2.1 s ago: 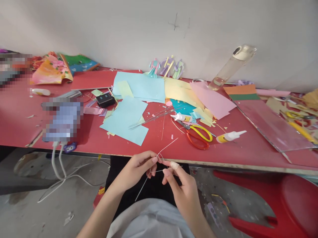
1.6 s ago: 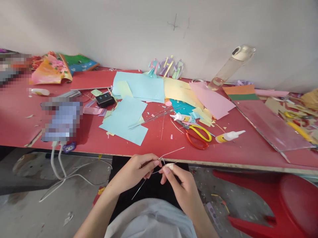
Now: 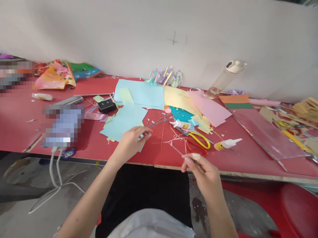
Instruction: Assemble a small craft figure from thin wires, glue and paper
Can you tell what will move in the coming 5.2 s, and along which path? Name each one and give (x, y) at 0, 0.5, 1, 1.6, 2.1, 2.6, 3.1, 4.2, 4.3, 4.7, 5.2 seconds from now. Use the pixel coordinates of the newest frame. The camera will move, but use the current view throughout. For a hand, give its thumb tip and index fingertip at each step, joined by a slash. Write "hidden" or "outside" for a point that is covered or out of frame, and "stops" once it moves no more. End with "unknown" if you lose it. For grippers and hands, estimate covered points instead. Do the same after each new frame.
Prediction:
thin white bent wire: (180, 144) (197, 130) (202, 108) hidden hidden hidden hidden hidden hidden hidden hidden
small white glue bottle with yellow label: (181, 125) (181, 125) (181, 125) (181, 118) (159, 134) (168, 134) (164, 137) (159, 138) (160, 138) (158, 140) (157, 142)
left hand: (149, 134)/(151, 135) (141, 129)/(146, 132) (135, 129)/(141, 132) (135, 130)/(138, 132) (139, 131)/(141, 133) (127, 127)/(134, 126) (131, 131)/(138, 130) (138, 132)/(142, 135) (138, 133)/(142, 136) (139, 132)/(145, 135) (149, 138)/(156, 139)
right hand: (187, 156)/(184, 158) (205, 127)/(203, 128) (202, 112)/(200, 113) (182, 121)/(180, 115) (160, 135)/(154, 124) (165, 135)/(163, 126) (164, 140)/(165, 133) (160, 142)/(159, 132) (161, 142)/(159, 131) (158, 142)/(158, 135) (155, 145)/(156, 139)

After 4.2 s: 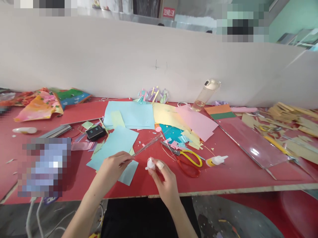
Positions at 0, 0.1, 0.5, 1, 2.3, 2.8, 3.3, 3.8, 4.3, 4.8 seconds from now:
small white glue bottle with yellow label: (151, 165) (151, 164) (150, 167) (149, 169) (147, 177) (146, 178) (147, 177) (147, 175) (149, 181) (152, 186)
left hand: (129, 160)/(134, 161) (128, 160)/(134, 163) (129, 161)/(136, 163) (140, 168)/(147, 167) (150, 175)/(152, 178) (148, 173)/(148, 176) (148, 171)/(148, 181) (146, 172)/(149, 176) (143, 175)/(148, 179) (146, 177)/(149, 184)
right hand: (152, 169)/(150, 158) (152, 169)/(149, 158) (149, 170)/(149, 162) (146, 174)/(148, 166) (155, 176)/(153, 172) (157, 175)/(154, 171) (162, 188)/(153, 188) (147, 178)/(149, 172) (147, 183)/(144, 176) (150, 185)/(147, 172)

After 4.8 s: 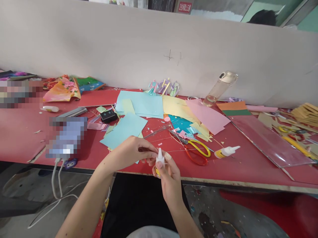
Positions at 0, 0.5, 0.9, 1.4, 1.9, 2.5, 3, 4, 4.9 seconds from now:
thin white bent wire: hidden hidden hidden hidden hidden hidden (164, 169) (157, 164) (166, 161)
small white glue bottle with yellow label: (160, 163) (161, 165) (160, 167) (158, 167) (158, 167) (158, 166) (160, 165) (160, 166) (160, 176)
single thin metal wire: (171, 152) (170, 154) (161, 156) (162, 157) (161, 158) (161, 159) (161, 161) hidden hidden
left hand: (155, 154)/(158, 160) (136, 157)/(138, 151) (151, 155)/(155, 155) (149, 156)/(152, 156) (149, 155)/(153, 156) (149, 157)/(154, 158) (153, 163)/(159, 160) (152, 167)/(155, 160) (156, 173)/(156, 168)
right hand: (158, 161)/(155, 152) (162, 161)/(160, 152) (159, 164)/(157, 156) (158, 164)/(158, 153) (157, 164)/(156, 155) (157, 164)/(157, 155) (157, 165)/(158, 157) (156, 170)/(153, 160) (153, 175)/(148, 171)

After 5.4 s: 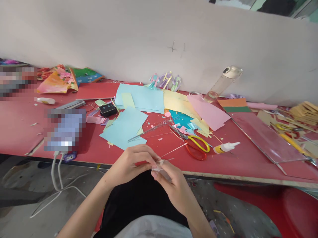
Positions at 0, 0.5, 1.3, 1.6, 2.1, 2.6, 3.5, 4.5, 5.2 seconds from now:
thin white bent wire: (166, 155) (165, 155) (165, 158) (165, 158) (164, 159) (164, 161) (164, 164) stops
small white glue bottle with yellow label: (159, 170) (157, 173) (155, 176) (156, 176) (155, 178) (155, 179) (155, 182) (154, 184) (154, 184)
left hand: (156, 165)/(157, 169) (158, 169)/(158, 173) (157, 164)/(159, 173) (155, 164)/(159, 173) (154, 165)/(159, 174) (154, 167)/(158, 175) (155, 168)/(159, 176) stops
right hand: (153, 170)/(151, 172) (153, 174)/(149, 174) (153, 177)/(149, 180) (154, 178)/(150, 181) (154, 180)/(150, 182) (154, 181)/(149, 183) (153, 185)/(147, 186) (151, 186)/(144, 186) (151, 187)/(146, 190)

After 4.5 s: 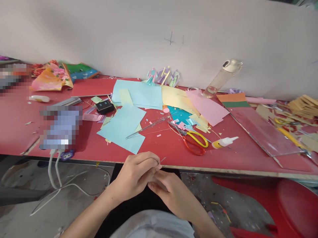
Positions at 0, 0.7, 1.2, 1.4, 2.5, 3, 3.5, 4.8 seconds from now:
thin white bent wire: (161, 162) (160, 161) (160, 161) (162, 165) (158, 164) (157, 165) (159, 165) (155, 168)
small white glue bottle with yellow label: (153, 180) (153, 180) (151, 179) (151, 181) (151, 186) (150, 189) hidden hidden
left hand: (153, 165)/(158, 173) (153, 164)/(159, 171) (154, 162)/(155, 168) (153, 173)/(156, 172) (153, 174)/(154, 179) (151, 175)/(152, 183) (154, 173)/(156, 183) (152, 175)/(161, 184)
right hand: (150, 182)/(143, 182) (149, 183)/(145, 186) (149, 182)/(144, 184) (149, 183)/(147, 188) (149, 190)/(145, 194) (149, 195)/(146, 199) (149, 195)/(151, 202) (148, 201)/(146, 210)

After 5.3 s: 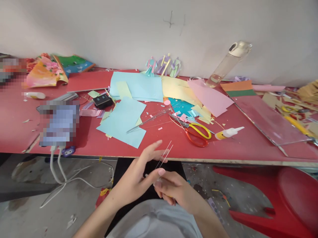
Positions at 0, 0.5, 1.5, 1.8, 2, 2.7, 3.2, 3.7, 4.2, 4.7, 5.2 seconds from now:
thin white bent wire: (163, 159) (169, 156) (174, 89) (176, 74) (169, 78) (164, 78) (162, 85) (158, 86) (164, 83) (156, 83) (162, 85)
small white glue bottle with yellow label: (160, 182) (163, 177) (162, 104) (160, 88) (159, 88) (157, 85) (153, 90) (153, 89) (155, 88) (150, 85) (154, 89)
left hand: (161, 169)/(161, 142) (158, 170)/(163, 165) (160, 97)/(164, 98) (160, 77)/(167, 74) (158, 79)/(162, 78) (155, 76)/(157, 78) (152, 85)/(154, 85) (153, 84)/(154, 86) (154, 83)/(155, 85) (149, 83)/(149, 84) (153, 83)/(153, 83)
right hand: (154, 182)/(159, 193) (157, 174)/(153, 178) (158, 100)/(158, 113) (157, 84)/(153, 95) (155, 85)/(153, 94) (153, 83)/(151, 88) (150, 89)/(147, 89) (152, 89)/(148, 87) (153, 87)/(150, 86) (149, 86)/(145, 83) (152, 91)/(149, 84)

